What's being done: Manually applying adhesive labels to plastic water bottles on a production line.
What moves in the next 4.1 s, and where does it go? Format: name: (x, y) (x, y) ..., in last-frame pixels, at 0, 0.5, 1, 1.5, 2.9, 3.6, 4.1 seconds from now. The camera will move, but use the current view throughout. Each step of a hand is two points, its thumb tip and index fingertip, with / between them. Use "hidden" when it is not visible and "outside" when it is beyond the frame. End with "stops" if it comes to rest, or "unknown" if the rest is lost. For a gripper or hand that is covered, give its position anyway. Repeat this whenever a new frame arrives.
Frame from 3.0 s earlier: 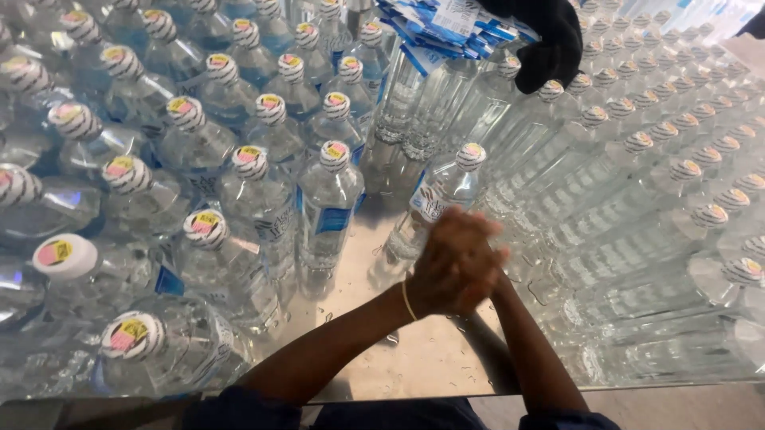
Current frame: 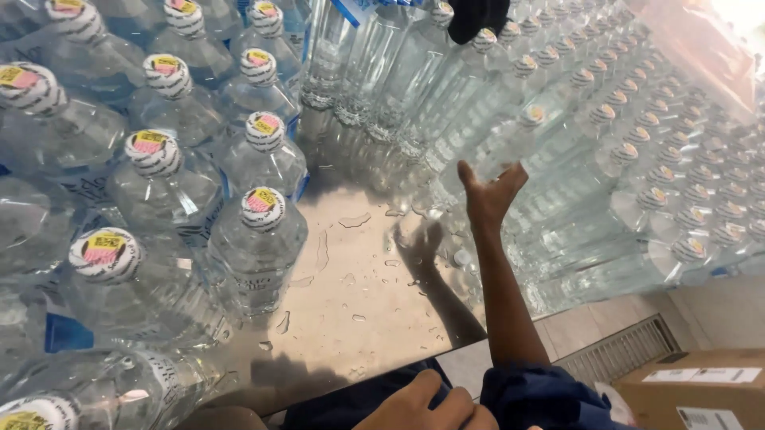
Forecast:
clear capped water bottle: (495, 161) (361, 183) (389, 167) stops
blue and white sleeve label: hidden hidden hidden outside (436, 166) (427, 139) (430, 148)
left hand: outside/(481, 425) (498, 412)/(534, 366) (495, 395)/(524, 343) (477, 371)/(503, 333) (468, 248)/(439, 180) (413, 178)/(388, 170) (409, 180)/(403, 180)
right hand: (462, 161)/(498, 167) (351, 200)/(377, 151) (457, 118)/(446, 71) outside (497, 215)/(467, 195) (449, 171)/(434, 169) (441, 182)/(434, 188)

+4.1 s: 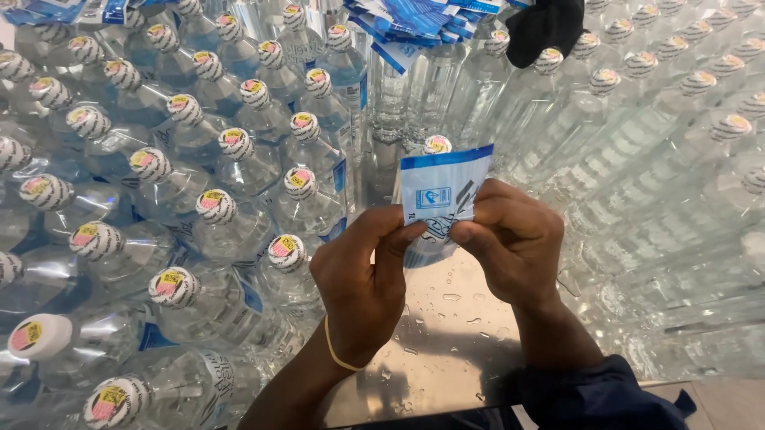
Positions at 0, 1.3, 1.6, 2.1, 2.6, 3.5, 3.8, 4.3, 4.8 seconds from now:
clear capped water bottle: (426, 246) (426, 246) (426, 246) (426, 246) (426, 246) (426, 246) (426, 246) (446, 214) (445, 210)
blue and white sleeve label: (442, 191) (465, 244) (460, 201) (482, 221) (460, 235) (574, 136) (475, 128) (462, 188) (457, 187)
left hand: (412, 225)/(410, 223) (429, 217)/(420, 179) (411, 208)/(403, 159) (384, 209)/(397, 163) (429, 259)/(443, 241) (422, 213)/(420, 194) (452, 215)/(388, 163) (475, 236)/(437, 165) (477, 225)/(404, 150)
right hand: (455, 225)/(456, 229) (453, 240)/(448, 234) (487, 216)/(463, 199) (547, 207)/(533, 213) (487, 198)/(471, 209) (628, 127)/(600, 124) (505, 109)/(496, 147) (464, 174)/(472, 167) (478, 180)/(460, 174)

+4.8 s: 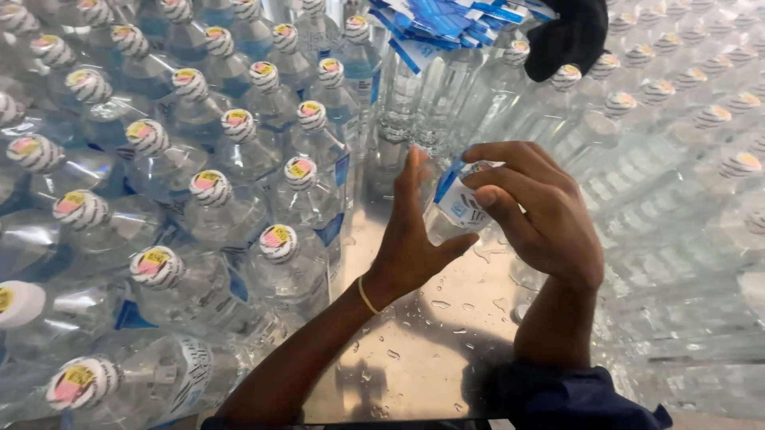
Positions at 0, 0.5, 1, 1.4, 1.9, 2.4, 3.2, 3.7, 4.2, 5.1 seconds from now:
clear capped water bottle: (446, 219) (450, 217) (457, 222) (458, 221) (457, 221) (444, 199) (442, 217) (443, 219) (449, 215) (450, 207)
blue and white sleeve label: (461, 197) (467, 186) (469, 187) (468, 188) (467, 190) (454, 172) (449, 192) (449, 192) (452, 193) (455, 189)
left hand: (477, 236)/(411, 152) (461, 221)/(425, 151) (473, 229)/(425, 157) (474, 225)/(427, 149) (477, 231)/(426, 165) (455, 220)/(414, 168) (457, 229)/(407, 160) (451, 231)/(415, 167) (479, 232)/(419, 156) (475, 226)/(417, 169)
right hand: (485, 192)/(466, 184) (539, 170)/(527, 149) (482, 241)/(489, 123) (477, 243)/(488, 125) (481, 244)/(491, 130) (452, 224)/(486, 130) (458, 245)/(470, 147) (464, 232)/(452, 181) (484, 223)/(457, 185) (457, 237)/(479, 136)

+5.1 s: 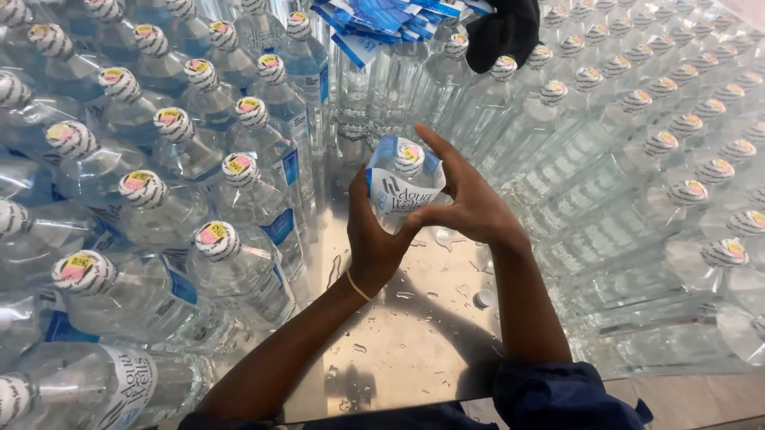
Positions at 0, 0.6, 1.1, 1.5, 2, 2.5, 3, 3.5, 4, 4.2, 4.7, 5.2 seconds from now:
clear capped water bottle: (400, 197) (389, 183) (387, 181) (388, 180) (389, 181) (391, 182) (397, 182) (394, 184) (394, 187) (393, 187) (396, 190) (402, 190)
blue and white sleeve label: (404, 179) (394, 168) (388, 172) (390, 171) (390, 172) (391, 176) (397, 180) (393, 186) (395, 186) (395, 186) (398, 184) (406, 183)
left hand: (425, 213)/(366, 162) (395, 201)/(345, 144) (391, 190)/(347, 142) (389, 192)/(354, 145) (390, 195)/(354, 150) (388, 199)/(352, 153) (425, 212)/(363, 143) (421, 204)/(370, 151) (419, 202)/(372, 157) (415, 203)/(371, 158) (377, 205)/(365, 163) (371, 192)/(371, 152)
right hand: (408, 226)/(424, 126) (396, 209)/(414, 118) (395, 206)/(418, 115) (404, 202)/(422, 116) (396, 206)/(417, 120) (401, 203)/(416, 121) (421, 177)/(410, 145) (421, 195)/(410, 152) (415, 199)/(398, 159) (414, 197)/(397, 158) (396, 215)/(416, 111) (423, 204)/(426, 111)

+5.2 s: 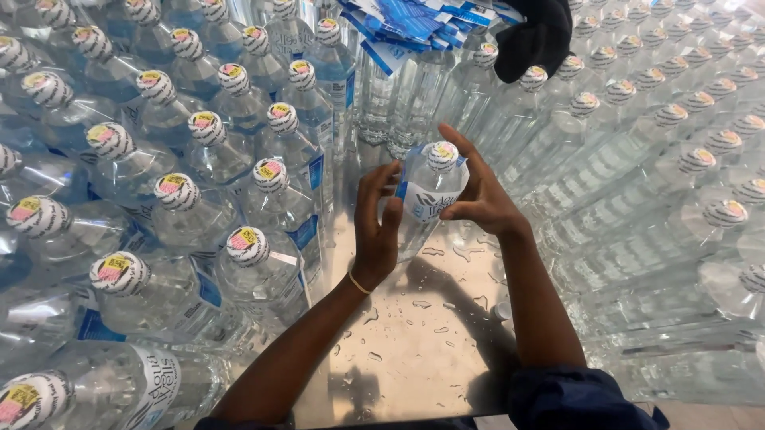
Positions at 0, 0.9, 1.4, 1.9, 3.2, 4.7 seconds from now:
blue and white sleeve label: (429, 193) (428, 195) (429, 195) (430, 198) (428, 201) (408, 206)
left hand: (395, 202)/(396, 161) (437, 214)/(400, 157) (435, 213)/(400, 159) (434, 215)/(400, 163) (432, 219)/(398, 165) (453, 215)/(382, 154)
right hand: (445, 216)/(452, 122) (442, 218)/(455, 122) (442, 216)/(455, 127) (440, 216)/(452, 129) (435, 220)/(443, 138) (429, 222)/(430, 176)

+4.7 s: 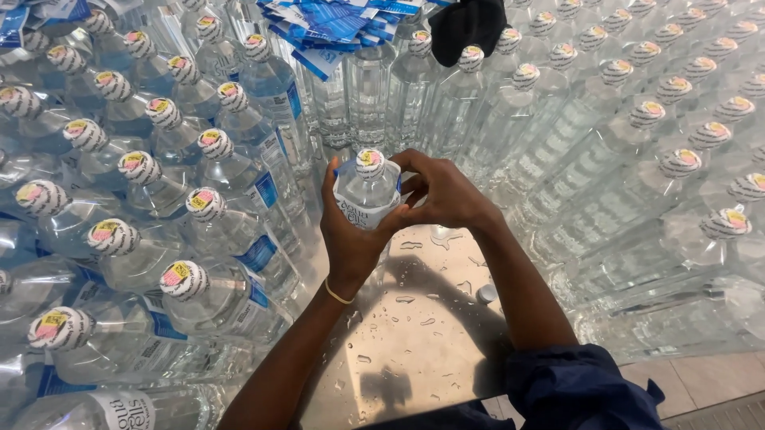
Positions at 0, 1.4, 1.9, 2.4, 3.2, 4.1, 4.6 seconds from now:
clear capped water bottle: (367, 201) hidden hidden (137, 250) (355, 201) stops
blue and white sleeve label: (366, 205) hidden hidden (148, 243) (359, 205) stops

